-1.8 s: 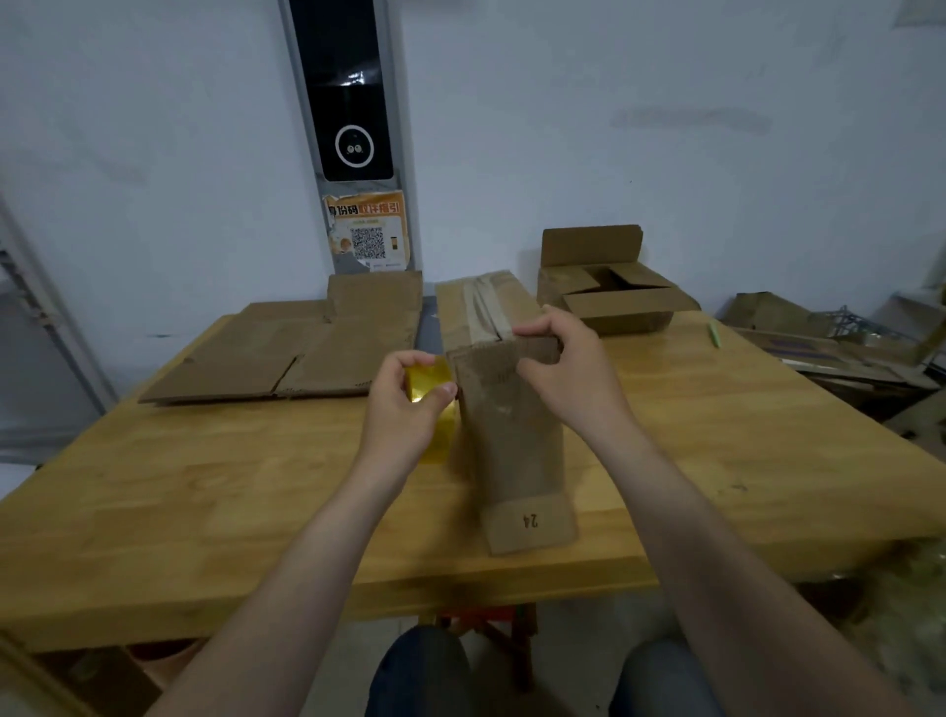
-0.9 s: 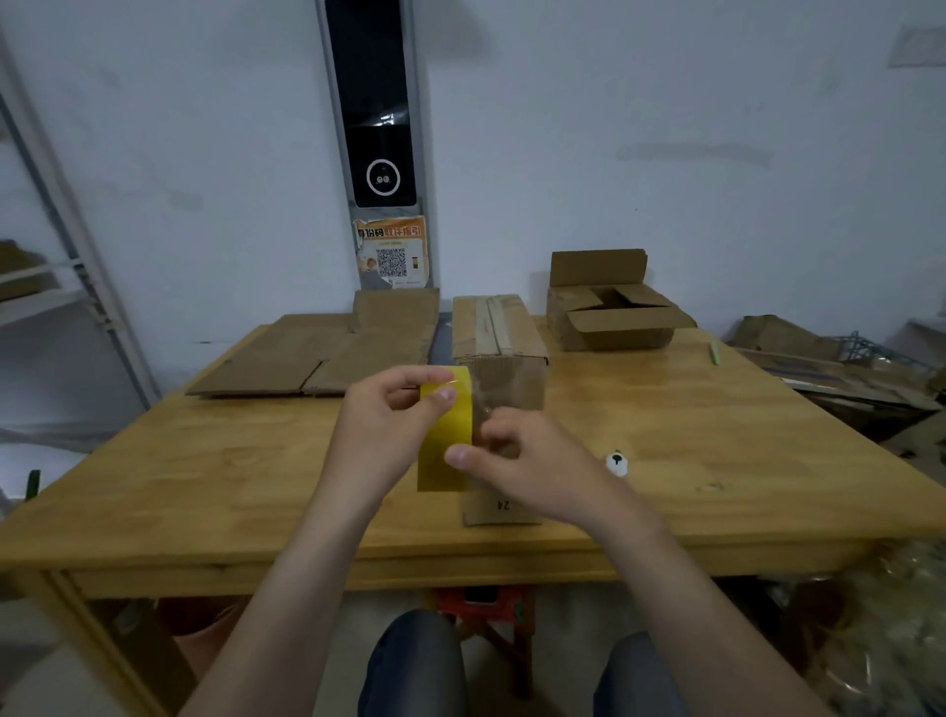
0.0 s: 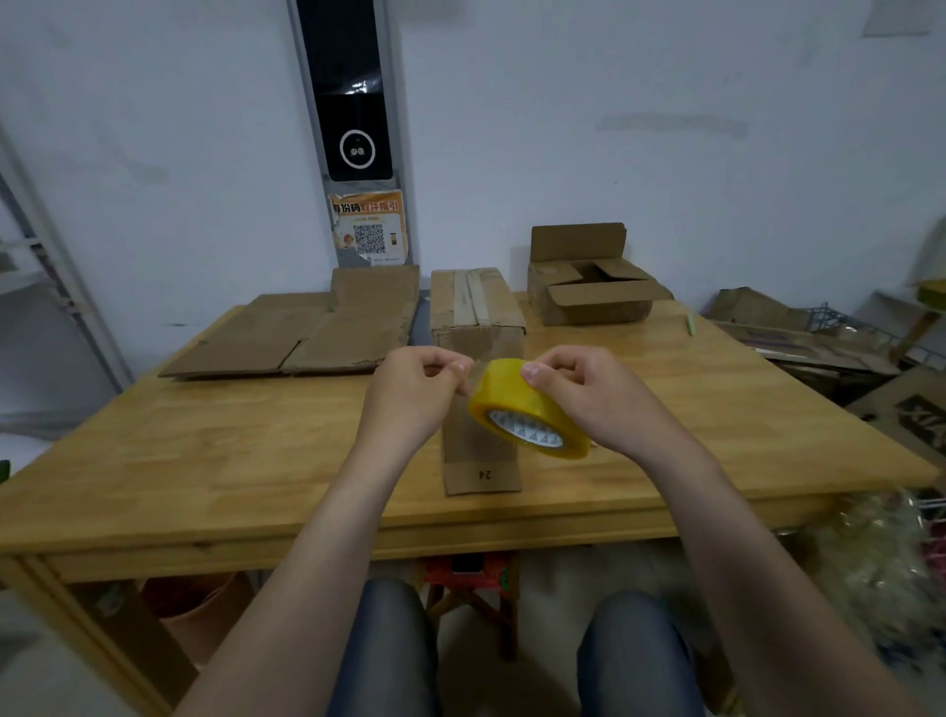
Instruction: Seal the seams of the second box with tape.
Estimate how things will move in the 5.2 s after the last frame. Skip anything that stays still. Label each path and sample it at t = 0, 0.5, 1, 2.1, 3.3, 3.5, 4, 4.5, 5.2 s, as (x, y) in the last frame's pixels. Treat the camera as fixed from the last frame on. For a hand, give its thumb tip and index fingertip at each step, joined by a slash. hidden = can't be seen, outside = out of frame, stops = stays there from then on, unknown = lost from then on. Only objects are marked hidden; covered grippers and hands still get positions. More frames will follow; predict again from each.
narrow cardboard box marked 24: (476, 347) (476, 347) (476, 347) (476, 347) (476, 347) (476, 347) (476, 347) (476, 347) (447, 362)
yellowish packing tape roll: (529, 408) (543, 397) (549, 359) (606, 333) (597, 322) (591, 329) (570, 342) (564, 354) (559, 363)
left hand: (464, 359)/(476, 375) (476, 345)/(480, 350) (432, 302)/(437, 304) (362, 315)/(363, 312) (388, 331)/(382, 327) (383, 329)/(380, 326) (392, 330)/(391, 327) (423, 335)/(425, 332) (425, 338)/(415, 345)
right hand: (523, 361)/(519, 380) (527, 375)/(522, 351) (541, 364)/(499, 327) (598, 349)/(568, 329) (585, 338)/(561, 318) (570, 337)/(536, 314) (550, 346)/(513, 295) (543, 354)/(508, 314) (537, 356)/(500, 311)

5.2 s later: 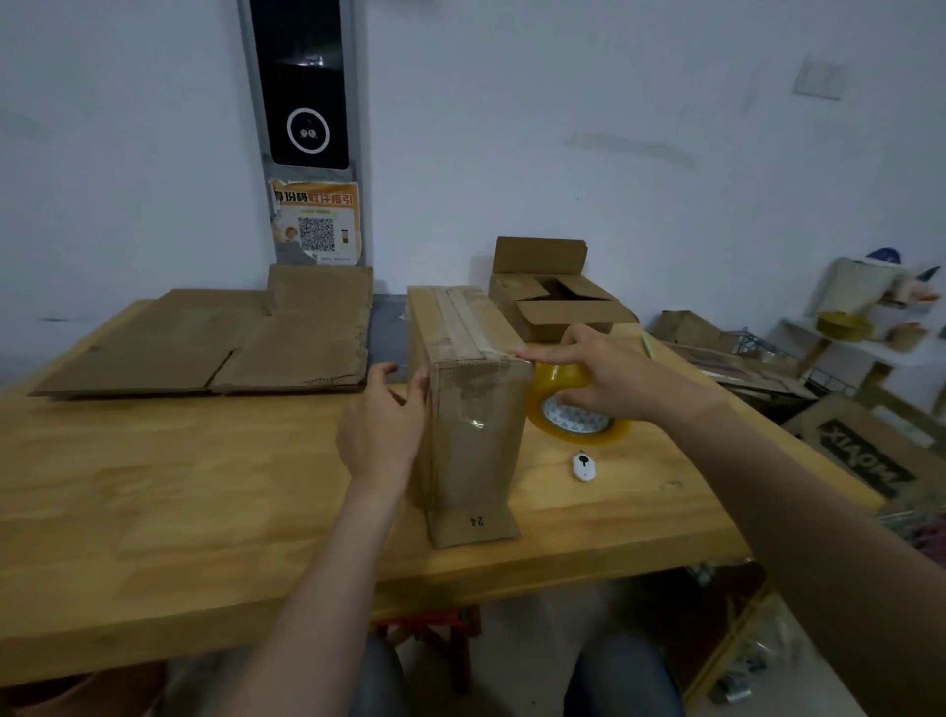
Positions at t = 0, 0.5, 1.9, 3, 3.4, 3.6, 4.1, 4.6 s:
narrow cardboard box marked 24: (467, 407) (458, 406) (435, 403) (431, 404) (432, 406) (424, 404) (419, 406) (410, 407)
yellowish packing tape roll: (578, 404) (559, 409) (530, 409) (521, 409) (518, 407) (518, 408) (516, 410) (503, 417)
left hand: (418, 366)/(399, 372) (423, 356)/(423, 345) (427, 356)/(419, 331) (448, 360)/(445, 357) (456, 379)/(447, 356) (411, 379)/(413, 353) (356, 379)/(381, 350) (343, 373)/(353, 371)
right hand: (550, 393)/(513, 341) (531, 395)/(495, 341) (493, 403)/(456, 348) (496, 413)/(475, 330) (491, 408)/(458, 345) (491, 405)/(456, 350) (492, 409)/(459, 355) (478, 410)/(444, 353)

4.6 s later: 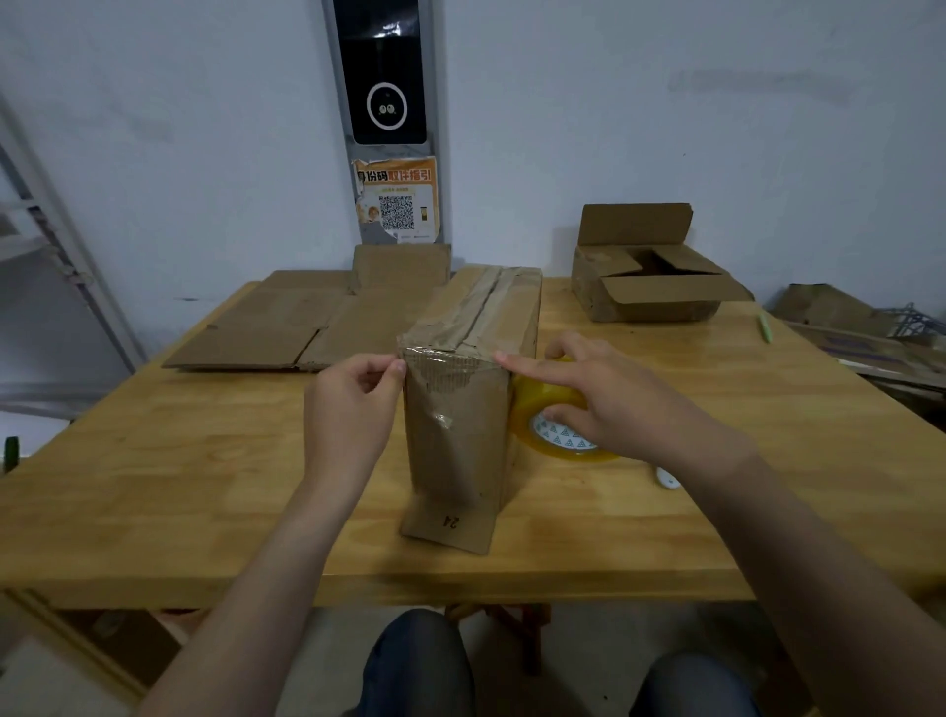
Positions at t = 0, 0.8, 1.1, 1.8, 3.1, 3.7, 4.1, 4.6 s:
narrow cardboard box marked 24: (467, 399) (454, 398) (458, 397) (493, 321) (529, 326) (517, 366) (511, 353) (503, 351)
yellowish packing tape roll: (565, 418) (546, 405) (534, 419) (506, 445) (540, 388) (470, 401) (489, 411) (469, 411)
left hand: (397, 363)/(407, 360) (456, 370)/(449, 352) (457, 366)/(424, 343) (532, 357)/(482, 218) (558, 325)/(505, 278) (507, 340)/(482, 309) (526, 365)/(518, 349) (515, 362)/(510, 342)
right hand: (537, 408)/(498, 345) (530, 429)/(501, 384) (511, 438)/(484, 387) (539, 459)/(525, 392) (569, 240)/(596, 228) (580, 331)/(594, 288) (576, 330)/(571, 294) (542, 331)/(560, 301)

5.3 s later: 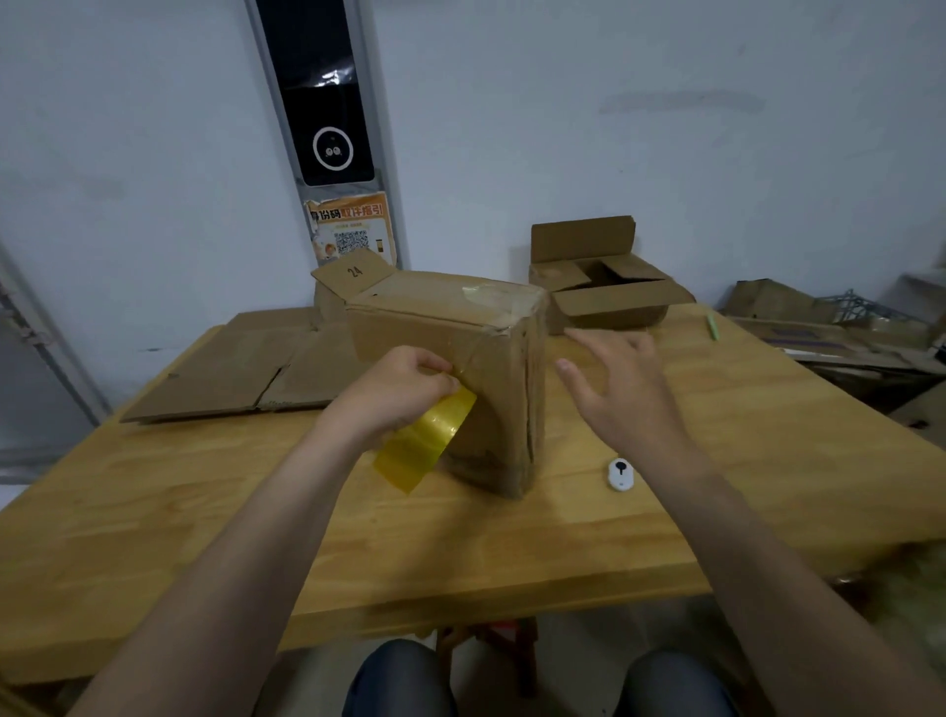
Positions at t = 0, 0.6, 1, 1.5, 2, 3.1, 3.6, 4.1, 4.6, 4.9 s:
narrow cardboard box marked 24: (455, 367) (455, 367) (455, 367) (455, 367) (455, 367) (455, 367) (455, 367) (455, 367) (441, 371) (435, 368)
yellowish packing tape roll: (424, 435) (422, 432) (420, 431) (418, 435) (409, 435) (408, 445) (409, 487) (415, 488) (367, 428) (362, 430)
small white box cutter: (621, 475) (626, 464) (617, 401) (559, 345) (481, 372) (509, 390) (586, 479) stops
left hand: (458, 371)/(456, 361) (456, 371)/(454, 362) (454, 370)/(455, 362) (456, 375)/(460, 369) (450, 374)/(457, 380) (441, 387)/(449, 394) (443, 442)/(448, 434) (440, 435)/(446, 423) (388, 370)/(395, 357) (381, 373)/(387, 362)
right hand: (562, 361)/(570, 328) (620, 465)/(640, 488) (605, 406)/(594, 386) (556, 340)/(551, 327) (468, 373)/(476, 372) (497, 394)/(501, 393) (588, 478)/(581, 476) (575, 443)/(567, 400) (486, 338)/(485, 315) (456, 322)/(488, 331)

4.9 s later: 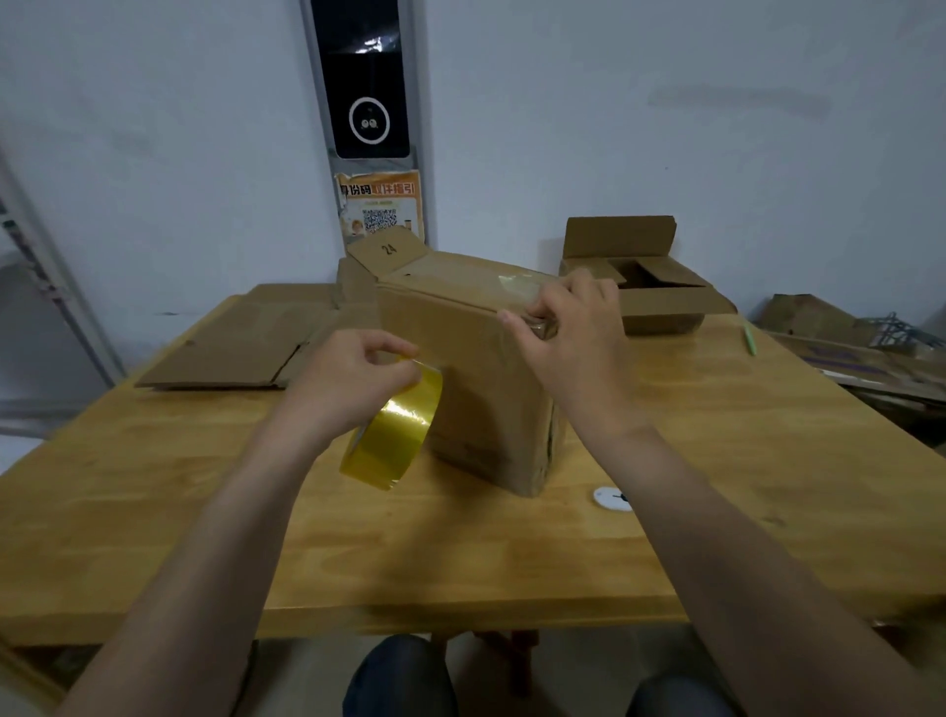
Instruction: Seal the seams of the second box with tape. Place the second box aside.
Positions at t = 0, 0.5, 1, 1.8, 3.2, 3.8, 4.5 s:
yellowish packing tape roll: (392, 423) (396, 434) (439, 507) (467, 557) (469, 522) (305, 512) (254, 473)
left hand: (417, 364)/(424, 353) (418, 375)/(424, 363) (431, 459)/(441, 424) (439, 487)/(460, 481) (494, 538)/(472, 482) (310, 541)/(330, 481) (356, 380)/(354, 341)
right hand: (501, 316)/(535, 329) (486, 373)/(533, 317) (442, 440)/(445, 413) (473, 491)/(474, 489) (472, 530)/(492, 469) (391, 521)/(402, 459) (378, 373)/(369, 319)

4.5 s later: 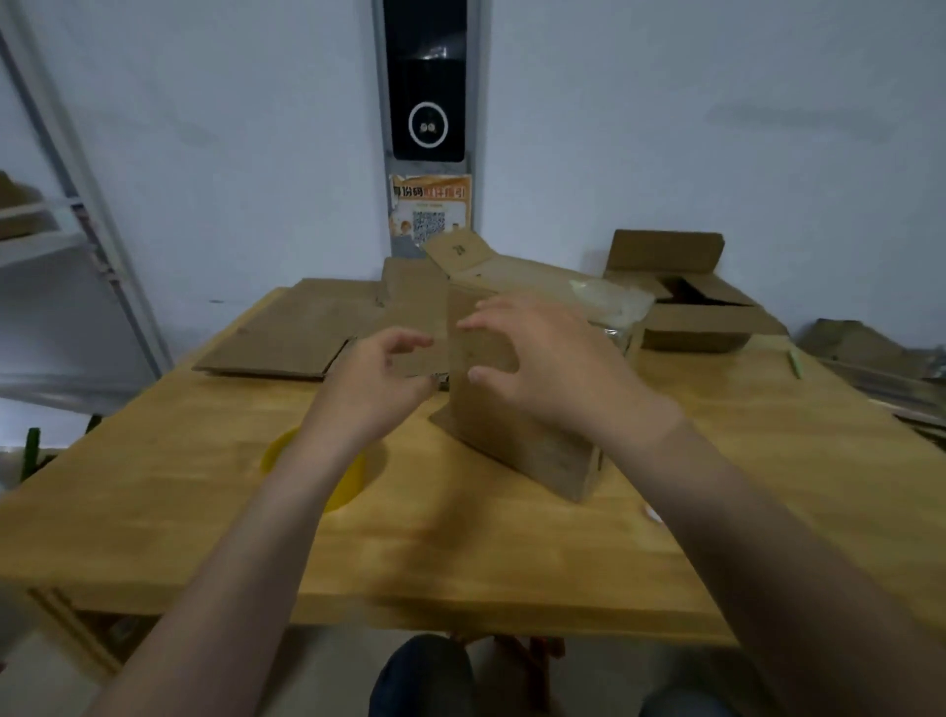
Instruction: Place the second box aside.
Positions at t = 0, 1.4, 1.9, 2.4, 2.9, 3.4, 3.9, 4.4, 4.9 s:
narrow cardboard box marked 24: (532, 377) (588, 360) (622, 374) (611, 321) (590, 281) stops
small white box cutter: (652, 513) (652, 513) (652, 513) (652, 513) (652, 513) (652, 513) (652, 513) (680, 513) (772, 464)
left hand: (437, 374)/(435, 336) (598, 303)/(576, 283) (628, 328)/(614, 320) (611, 267)/(596, 276) (591, 236)/(575, 244) (573, 287)/(549, 256) (594, 414)/(574, 373) (637, 497)/(609, 457) (620, 469)/(594, 437)
right hand: (467, 368)/(458, 315) (619, 317)/(626, 291) (650, 346)/(653, 302) (646, 268)/(656, 260) (613, 252)/(618, 244) (598, 298)/(610, 276) (634, 433)/(641, 401) (688, 517)/(677, 511) (741, 482)/(762, 469)

